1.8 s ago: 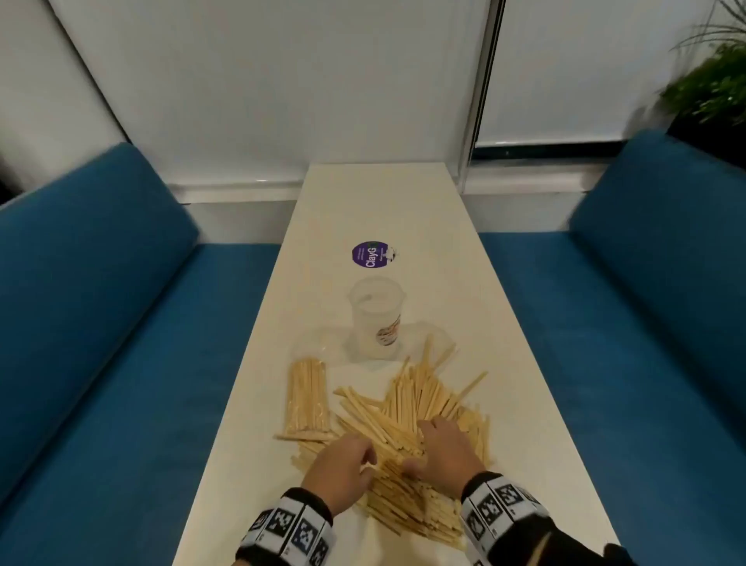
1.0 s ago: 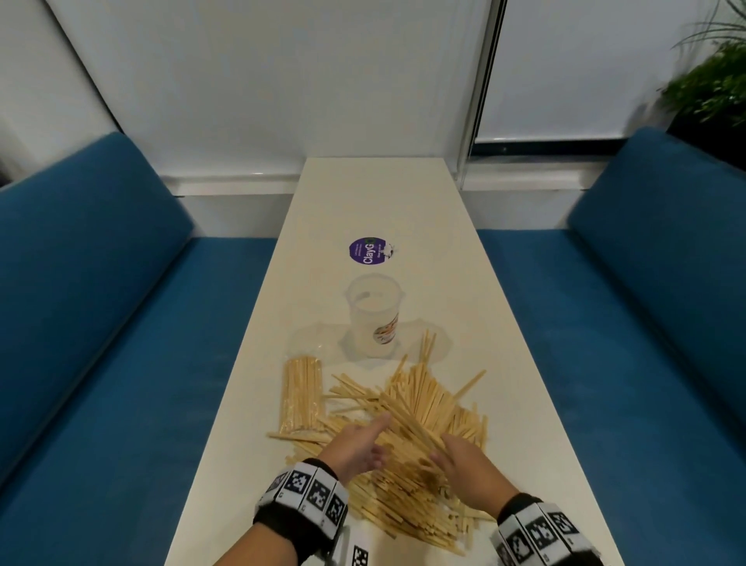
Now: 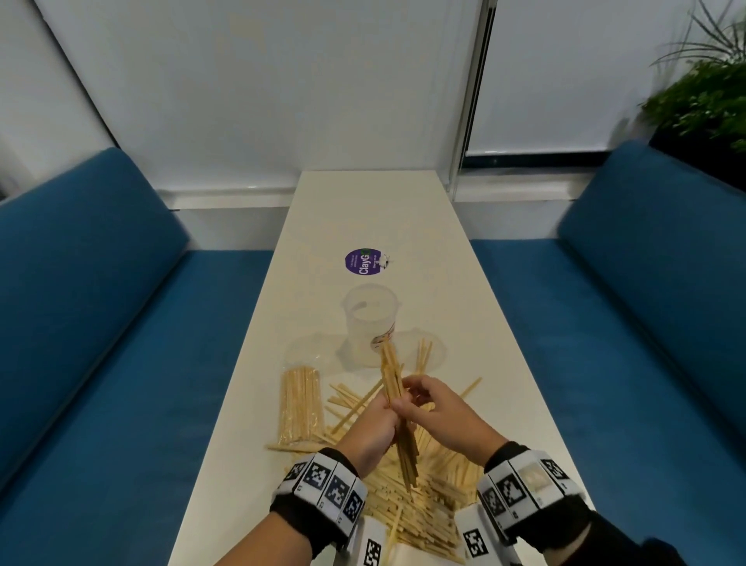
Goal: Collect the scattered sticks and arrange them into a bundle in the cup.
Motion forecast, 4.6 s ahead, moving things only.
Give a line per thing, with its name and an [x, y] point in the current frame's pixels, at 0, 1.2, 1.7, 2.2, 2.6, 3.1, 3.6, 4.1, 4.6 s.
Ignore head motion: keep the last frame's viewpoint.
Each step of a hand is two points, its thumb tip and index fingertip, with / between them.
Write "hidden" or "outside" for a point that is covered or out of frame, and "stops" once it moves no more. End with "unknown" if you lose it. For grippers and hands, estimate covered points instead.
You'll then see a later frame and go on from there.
bundle of wooden sticks: [399, 414] [439, 412] [454, 407] [440, 391] [426, 369] [433, 384] [439, 419] [443, 423] [446, 438]
left hand: [408, 396]/[421, 387] [408, 375]/[410, 358] [362, 372]/[373, 377] [381, 374]/[403, 390] [379, 389]/[415, 403] [363, 427]/[370, 442] outside [370, 526]/[369, 525] [390, 441]/[401, 463]
right hand: [389, 397]/[393, 384] [433, 375]/[427, 387] [445, 365]/[432, 366] [440, 341]/[421, 364] [422, 342]/[409, 360] [413, 362]/[413, 372] [416, 402]/[426, 418] [419, 400]/[425, 413] [419, 407]/[423, 429]

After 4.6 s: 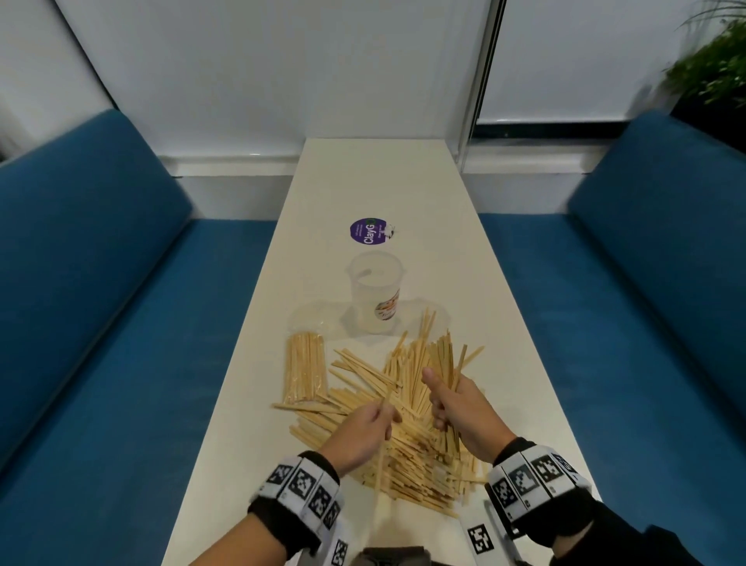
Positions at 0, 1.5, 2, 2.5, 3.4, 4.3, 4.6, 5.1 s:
bundle of wooden sticks: [448, 397] [443, 337] [407, 331] [414, 332] [383, 264] [379, 287] stops
bundle of wooden sticks: hidden hidden hidden hidden hidden [453, 395] [445, 375] [362, 360]
left hand: [392, 400]/[402, 421] [413, 353]/[440, 363] [432, 317]/[421, 321] [423, 290]/[405, 318] [395, 252]/[384, 260] [397, 376]/[396, 365] [458, 394]/[443, 358] [371, 356]/[380, 371]
right hand: [421, 367]/[426, 388] [421, 301]/[425, 349] [404, 343]/[382, 335] [390, 325]/[392, 299] [496, 397]/[495, 396] [447, 393]/[455, 391] [448, 355]/[452, 354] [402, 394]/[412, 385]

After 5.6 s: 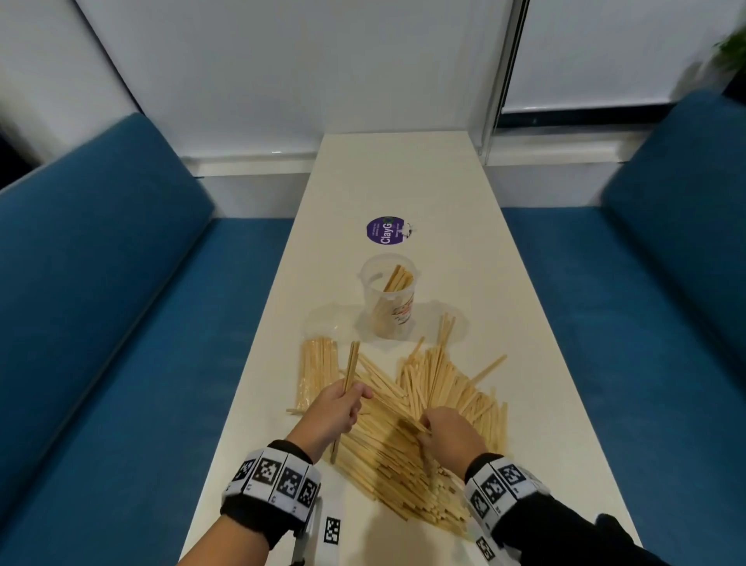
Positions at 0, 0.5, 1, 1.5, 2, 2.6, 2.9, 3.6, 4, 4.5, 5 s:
bundle of wooden sticks: [345, 400] [399, 369] [406, 357] [356, 361] [346, 371] [378, 392] [397, 364] [386, 320] [384, 319] [398, 322] [399, 322]
left hand: [359, 381]/[371, 396] [414, 339]/[411, 356] [399, 329]/[414, 337] [347, 328]/[353, 331] [331, 334]/[344, 340] [380, 332]/[390, 354] [403, 320]/[419, 342] [380, 288]/[397, 319] [373, 281]/[392, 297] [409, 292]/[428, 312] [398, 275]/[416, 310]
right hand: [418, 425]/[420, 425] [431, 393]/[436, 392] [414, 390]/[417, 388] [404, 471]/[421, 428] [450, 426]/[457, 444] [485, 409]/[484, 435] [429, 397]/[426, 421] [448, 352]/[417, 376] [441, 350]/[424, 369] [425, 336]/[398, 353] [437, 346]/[428, 351]

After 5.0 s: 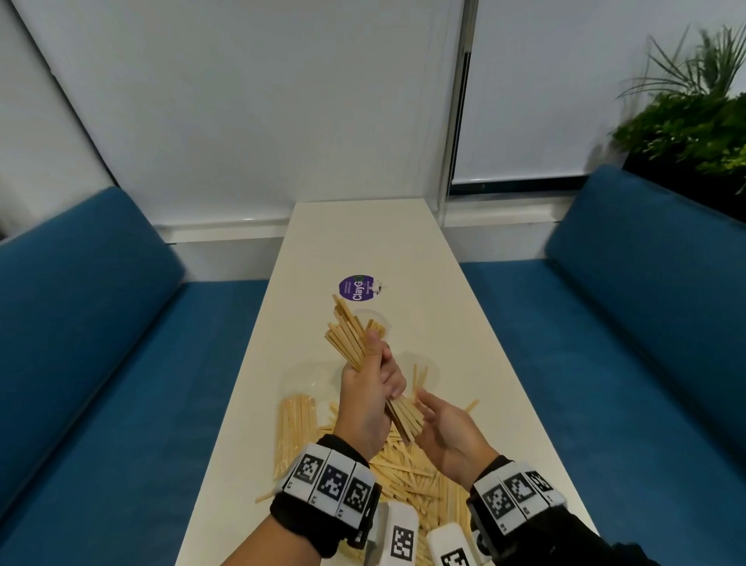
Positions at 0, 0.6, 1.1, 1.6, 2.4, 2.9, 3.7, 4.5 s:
bundle of wooden sticks: [374, 371] [385, 384] [386, 386] [415, 385] [418, 386] [436, 378] [422, 384] [391, 403]
left hand: [372, 328]/[389, 358] [410, 345]/[414, 360] [393, 341]/[380, 344] [411, 353]/[427, 350] [413, 393]/[431, 396] [410, 411]/[439, 418] [411, 394]/[437, 396] [405, 370]/[406, 384]
right hand: [411, 392]/[403, 399] [406, 376]/[392, 378] [385, 397]/[375, 370] [396, 383]/[387, 362] [387, 356]/[398, 369] [424, 325]/[427, 365] [390, 352]/[408, 392] [383, 400]/[389, 421]

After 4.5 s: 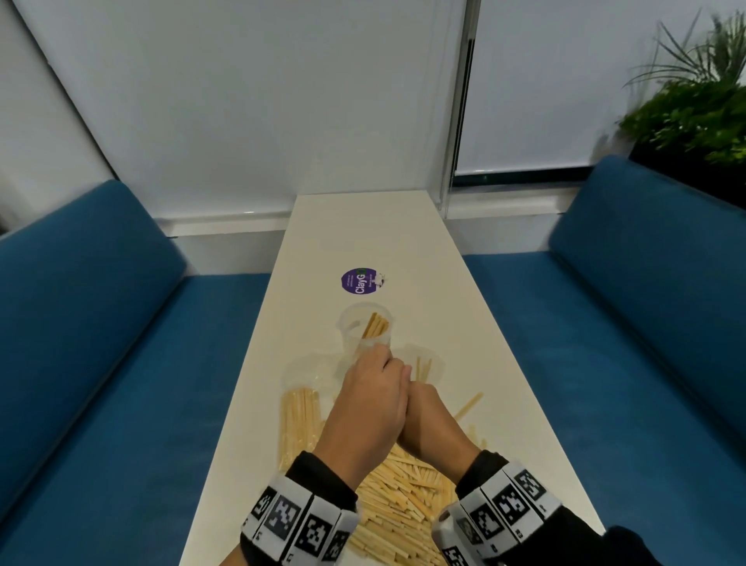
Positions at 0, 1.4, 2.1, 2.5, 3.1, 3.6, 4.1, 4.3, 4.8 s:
bundle of wooden sticks: [396, 397] [374, 305] [371, 337] stops
bundle of wooden sticks: hidden hidden hidden [395, 485] [408, 440] [389, 436] [331, 427] [336, 441] [370, 449]
left hand: [411, 364]/[411, 377] [381, 312]/[375, 317] [370, 339]/[364, 323] [334, 439]/[339, 431] [417, 451]/[405, 479] [400, 418]/[414, 423] [332, 396]/[348, 402] [344, 408]/[352, 418] [395, 405]/[399, 431]
right hand: [388, 394]/[394, 415] [503, 425]/[498, 430] [446, 468]/[452, 450] [417, 503]/[430, 464] [432, 472]/[432, 480] [404, 476]/[404, 478] [419, 513]/[423, 498] [422, 492]/[424, 486] [413, 455]/[407, 450]

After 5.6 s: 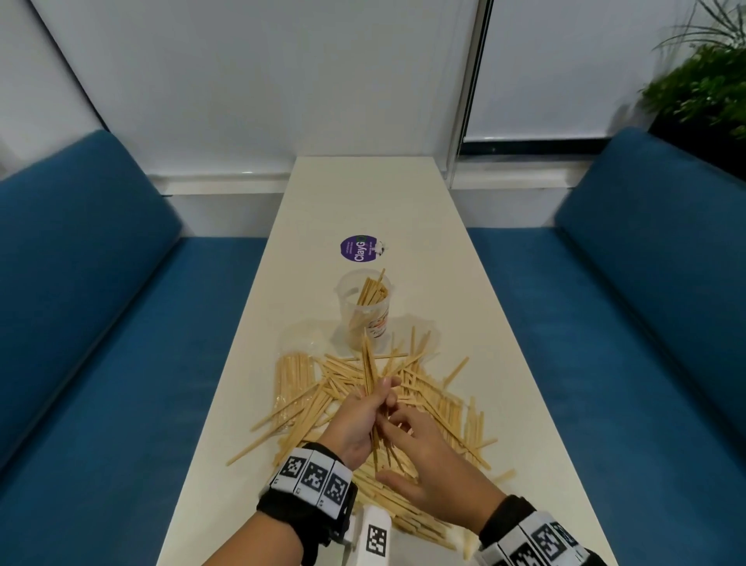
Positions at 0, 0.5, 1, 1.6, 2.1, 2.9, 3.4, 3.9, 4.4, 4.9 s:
bundle of wooden sticks: [377, 403] [404, 422] [451, 354] [435, 374] [470, 400] [409, 395] [407, 393] [431, 357] stops
left hand: [386, 374]/[403, 382] [427, 422]/[431, 409] [377, 369]/[420, 402] [412, 400]/[428, 416] [360, 456]/[375, 447] [392, 385]/[409, 384] [400, 381]/[388, 331] [336, 372]/[371, 390] [364, 375]/[417, 406] [378, 381]/[410, 392]
right hand: [368, 473]/[365, 412] [385, 386]/[403, 412] [456, 317]/[425, 349] [419, 340]/[425, 372] [459, 363]/[468, 399] [386, 373]/[382, 365] [396, 361]/[390, 368] [432, 328]/[418, 336] [440, 322]/[421, 337] [431, 324]/[423, 327]

